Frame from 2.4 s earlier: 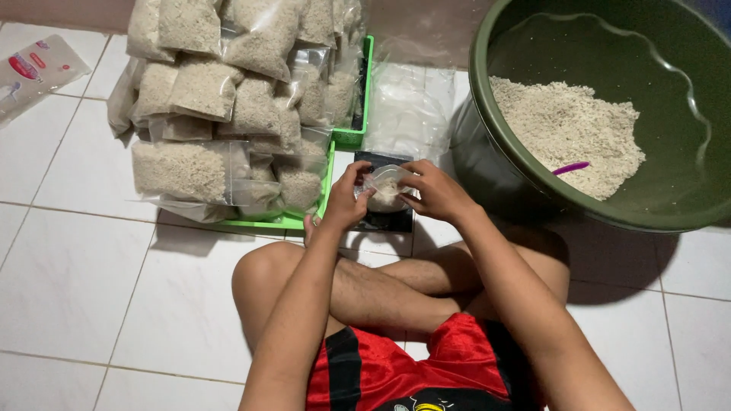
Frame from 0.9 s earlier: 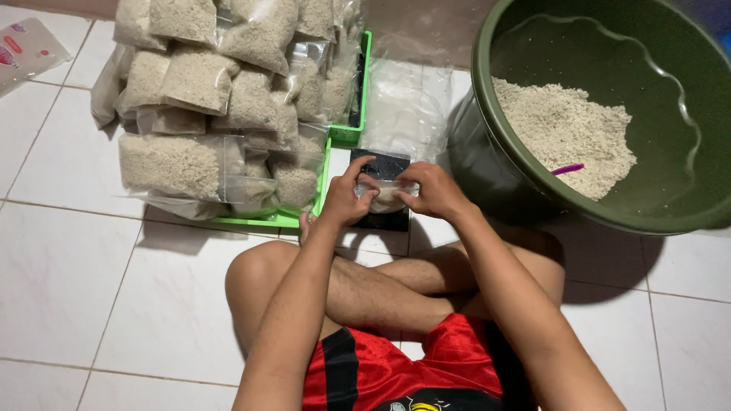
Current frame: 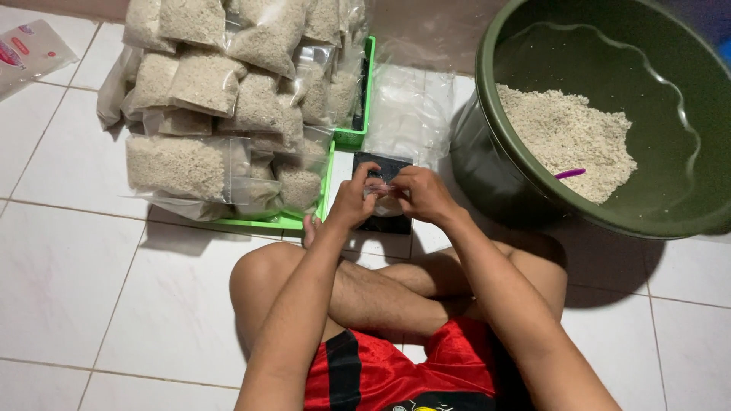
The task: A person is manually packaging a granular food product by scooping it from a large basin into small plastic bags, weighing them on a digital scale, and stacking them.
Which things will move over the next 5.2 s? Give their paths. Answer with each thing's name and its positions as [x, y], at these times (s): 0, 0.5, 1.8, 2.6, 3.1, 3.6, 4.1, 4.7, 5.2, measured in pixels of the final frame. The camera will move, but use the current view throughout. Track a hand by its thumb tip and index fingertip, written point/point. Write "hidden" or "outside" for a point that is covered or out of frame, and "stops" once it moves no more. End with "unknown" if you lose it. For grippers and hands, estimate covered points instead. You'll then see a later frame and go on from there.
left hand: [371, 197]/[380, 169] [369, 196]/[376, 166] [382, 202]/[382, 170] [376, 202]/[384, 174] [379, 199]/[385, 174] [377, 200]/[385, 166] [367, 196]/[370, 164] [396, 214]/[359, 181] [401, 222]/[355, 185]
right hand: [398, 198]/[395, 194] [396, 198]/[394, 190] [398, 198]/[391, 177] [404, 199]/[397, 172] [422, 198]/[426, 177] [416, 201]/[417, 175] [418, 202]/[420, 173] [408, 194]/[413, 171] [404, 176]/[402, 181]

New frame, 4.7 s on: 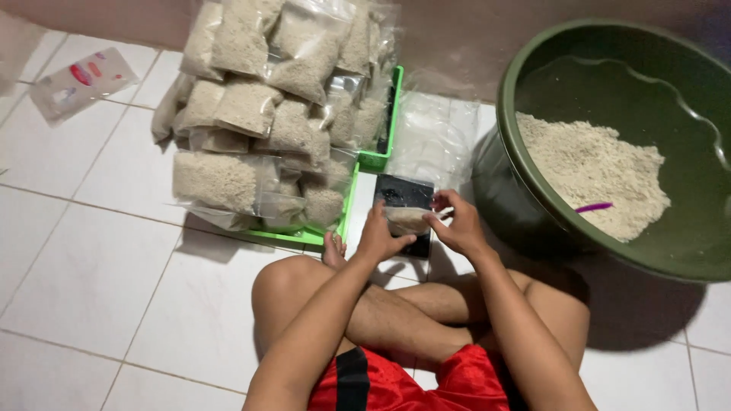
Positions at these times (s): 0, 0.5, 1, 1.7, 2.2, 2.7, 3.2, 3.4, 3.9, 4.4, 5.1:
small filled plastic bag of grains: [407, 220] [402, 211] [331, 120] [283, 27] [217, 106] stops
clear plastic zip bag: hidden hidden hidden hidden hidden hidden hidden hidden [441, 178] [423, 211] [417, 225]
left hand: [415, 237]/[383, 202] [420, 246]/[379, 206] [352, 150]/[300, 119] [330, 44]/[273, 9] [405, 273]/[405, 257] [428, 269]/[417, 246] [423, 268]/[414, 243] [423, 258]/[413, 236] [427, 257]/[419, 237] [394, 208]/[392, 223] [416, 248]/[393, 213]
right hand: [429, 219]/[435, 198] [426, 202]/[423, 206] [448, 228]/[448, 210] [423, 265]/[427, 241] [423, 218]/[425, 202] [425, 198]/[426, 182] [433, 198]/[433, 191] [440, 195]/[437, 187] [434, 198]/[435, 192] [444, 227]/[443, 218] [438, 222]/[439, 217]

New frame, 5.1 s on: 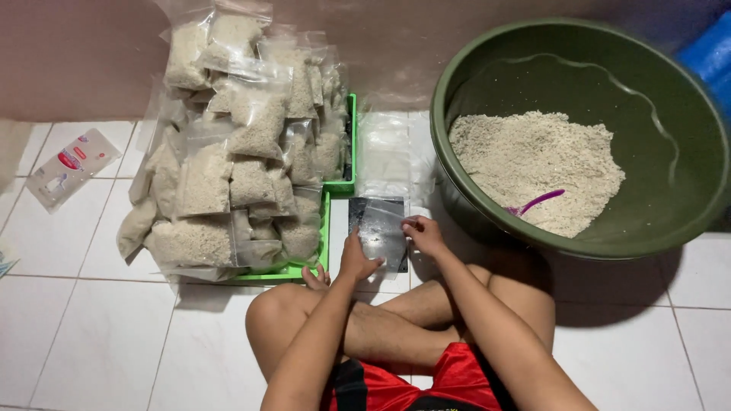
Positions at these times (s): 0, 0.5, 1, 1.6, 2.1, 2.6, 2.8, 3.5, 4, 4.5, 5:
clear plastic zip bag: [383, 234] [377, 249] [380, 248] [382, 249] [379, 245] [380, 239] [380, 240] [376, 236] [368, 238] [345, 227] [380, 154]
left hand: [383, 258]/[356, 228] [387, 257]/[343, 210] [394, 262]/[357, 212] [394, 271]/[368, 219] [390, 263]/[366, 218] [394, 260]/[383, 241] [396, 257]/[372, 253] [388, 248]/[366, 254] [388, 249]/[353, 224] [365, 234]/[335, 211] [417, 171]/[356, 127]
right hand: [404, 226]/[405, 220] [385, 255]/[383, 234] [389, 239]/[387, 221] [387, 245]/[384, 219] [393, 237]/[390, 228] [396, 231]/[389, 213] [398, 227]/[391, 208] [395, 225]/[384, 204] [390, 220]/[384, 203] [396, 253]/[375, 207] [521, 154]/[521, 143]

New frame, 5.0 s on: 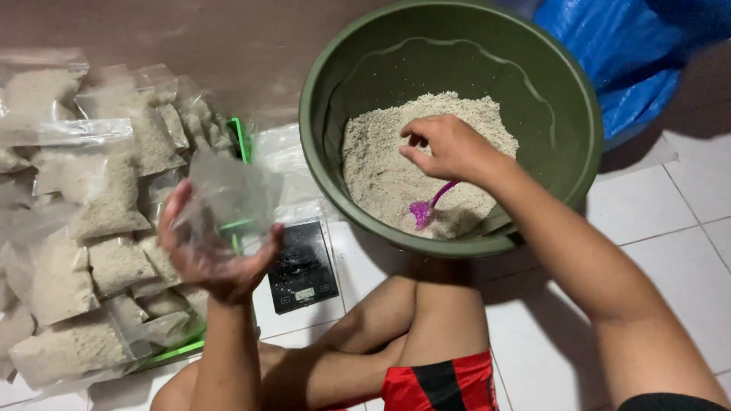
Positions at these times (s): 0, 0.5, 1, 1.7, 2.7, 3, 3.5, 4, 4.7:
clear plastic zip bag: [228, 211] [386, 125] [379, 97] [378, 98] [381, 105] [386, 107] [396, 130] [393, 152] [387, 160]
purple plastic spoon: [434, 202] [419, 220] [467, 129] [417, 156] [407, 196] [411, 184] [471, 135] [448, 124] [389, 156]
left hand: [284, 215]/[182, 189] [386, 156]/[383, 101] [394, 125]/[367, 67] [391, 130]/[362, 67] [392, 139]/[365, 75] [394, 142]/[372, 78] [399, 166]/[392, 105] [402, 180]/[397, 117] [399, 180]/[390, 131]
right hand: [409, 151]/[407, 138] [437, 207]/[441, 210] [490, 138]/[495, 136] [438, 157]/[444, 162] [408, 196]/[417, 201] [409, 188]/[422, 195] [497, 134]/[495, 137] [475, 122]/[473, 128] [408, 154]/[406, 144]

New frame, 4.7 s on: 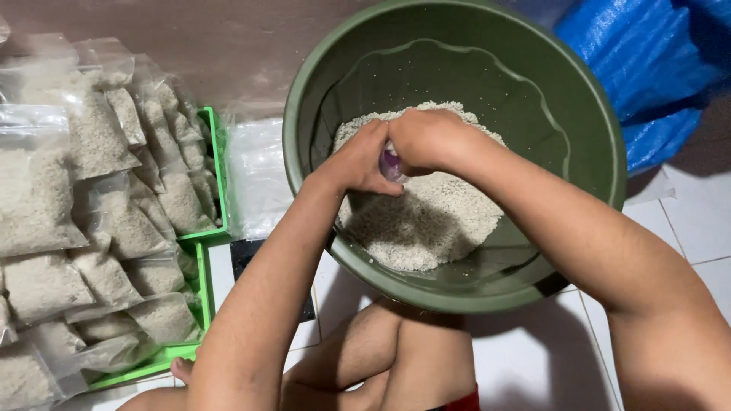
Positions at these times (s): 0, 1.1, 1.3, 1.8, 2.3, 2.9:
clear plastic zip bag: [388, 169] [388, 132] [389, 132] [389, 134] [395, 130] [392, 155]
purple plastic spoon: [392, 166] [423, 196] [420, 203] [419, 190] [476, 152] [431, 127]
left hand: [400, 193]/[394, 135] [399, 170]/[377, 118] [400, 170]/[378, 118] [402, 169]/[378, 118] [398, 158]/[385, 111] [398, 180]/[386, 100]
right hand: [413, 165]/[412, 153] [425, 205]/[429, 206] [419, 210]/[424, 213] [427, 191]/[431, 192] [503, 155]/[506, 155] [462, 121]/[471, 117]

